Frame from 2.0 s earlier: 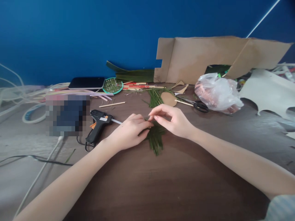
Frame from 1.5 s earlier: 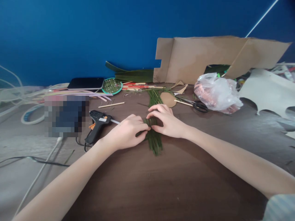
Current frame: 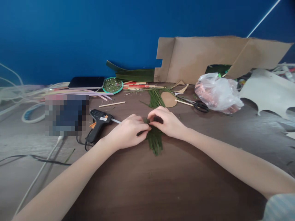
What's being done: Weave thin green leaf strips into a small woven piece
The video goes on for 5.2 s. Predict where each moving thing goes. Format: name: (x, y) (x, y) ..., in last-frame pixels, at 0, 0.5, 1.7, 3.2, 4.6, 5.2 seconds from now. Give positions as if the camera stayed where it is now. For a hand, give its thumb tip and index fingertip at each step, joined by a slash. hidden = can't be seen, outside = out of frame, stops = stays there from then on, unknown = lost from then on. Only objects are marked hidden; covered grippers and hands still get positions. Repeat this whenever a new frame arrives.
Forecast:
left hand: (148, 130)/(150, 133) (145, 129)/(151, 130) (144, 127)/(148, 123) (147, 128)/(149, 129) (148, 130)/(154, 129) (148, 129)/(155, 127)
right hand: (151, 122)/(150, 121) (154, 123)/(151, 122) (155, 123)/(151, 122) (159, 123)/(152, 117) (158, 121)/(152, 115) (156, 120)/(153, 118)

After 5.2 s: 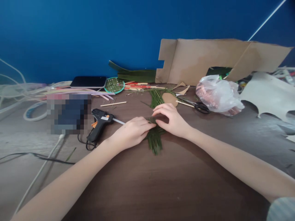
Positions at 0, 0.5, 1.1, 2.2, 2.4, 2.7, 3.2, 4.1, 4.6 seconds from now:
right hand: (157, 120)/(154, 118) (155, 124)/(155, 119) (159, 123)/(158, 124) (159, 122)/(154, 119) (159, 120)/(157, 121) (156, 122)/(161, 123) (155, 119)/(162, 124) (151, 118)/(158, 124) (158, 124)/(156, 121)

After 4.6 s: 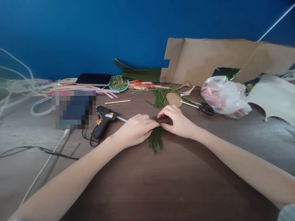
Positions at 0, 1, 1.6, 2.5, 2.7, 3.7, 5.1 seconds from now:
left hand: (152, 129)/(157, 127) (155, 129)/(160, 126) (147, 128)/(157, 128) (146, 128)/(157, 122) (146, 128)/(157, 122) (150, 130)/(148, 122) (151, 130)/(148, 125)
right hand: (161, 124)/(160, 120) (160, 116)/(161, 120) (161, 125)/(160, 121) (165, 124)/(160, 121) (165, 124)/(159, 119) (157, 129)/(160, 124) (158, 127)/(158, 123)

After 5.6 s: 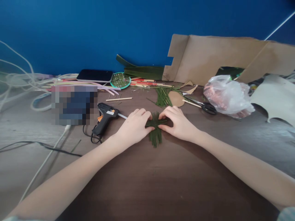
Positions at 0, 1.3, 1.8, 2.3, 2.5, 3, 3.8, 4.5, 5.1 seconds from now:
left hand: (152, 128)/(149, 122) (145, 120)/(149, 120) (149, 126)/(147, 121) (150, 127)/(147, 122) (150, 127)/(147, 123) (147, 120)/(144, 123) (147, 122)/(143, 124) (145, 122)/(144, 123) (146, 121)/(146, 122)
right hand: (159, 125)/(161, 121) (165, 120)/(160, 125) (160, 126)/(159, 124) (158, 127)/(159, 124) (158, 128)/(160, 123) (158, 128)/(160, 122) (158, 128)/(157, 122) (158, 127)/(154, 122) (158, 128)/(157, 122)

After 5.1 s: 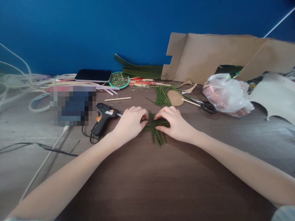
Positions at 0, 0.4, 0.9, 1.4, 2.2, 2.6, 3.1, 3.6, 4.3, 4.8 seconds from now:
left hand: (145, 121)/(145, 121) (144, 120)/(146, 122) (145, 121)/(146, 121) (145, 121)/(145, 120) (145, 121)/(147, 121) (144, 120)/(146, 121) (150, 124)/(147, 120) stops

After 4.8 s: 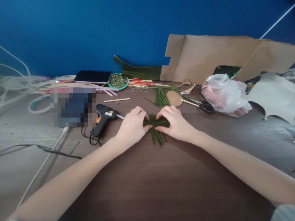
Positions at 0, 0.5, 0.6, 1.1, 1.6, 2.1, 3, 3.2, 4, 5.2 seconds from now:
woven green leaf piece: (154, 123) (155, 126) (154, 128) stops
thin green leaf strip: (153, 103) (153, 103) (153, 103) (153, 103) (148, 109) (152, 115) (157, 114) (157, 113) (153, 110) (151, 119)
left hand: (149, 126)/(147, 121) (149, 125)/(148, 121) (148, 125)/(150, 122) (149, 126)/(151, 121) (143, 112)/(144, 101) (147, 117)/(148, 120) (150, 129)/(149, 118) (150, 127)/(149, 115) (148, 127)/(145, 117) (149, 129)/(147, 113)
right hand: (156, 128)/(158, 121) (167, 111)/(163, 111) (169, 109)/(164, 109) (167, 111)/(160, 110) (164, 114)/(158, 116) (161, 116)/(159, 116) (166, 111)/(167, 114) (166, 111)/(167, 114) (163, 114)/(163, 117) (159, 120)/(160, 122)

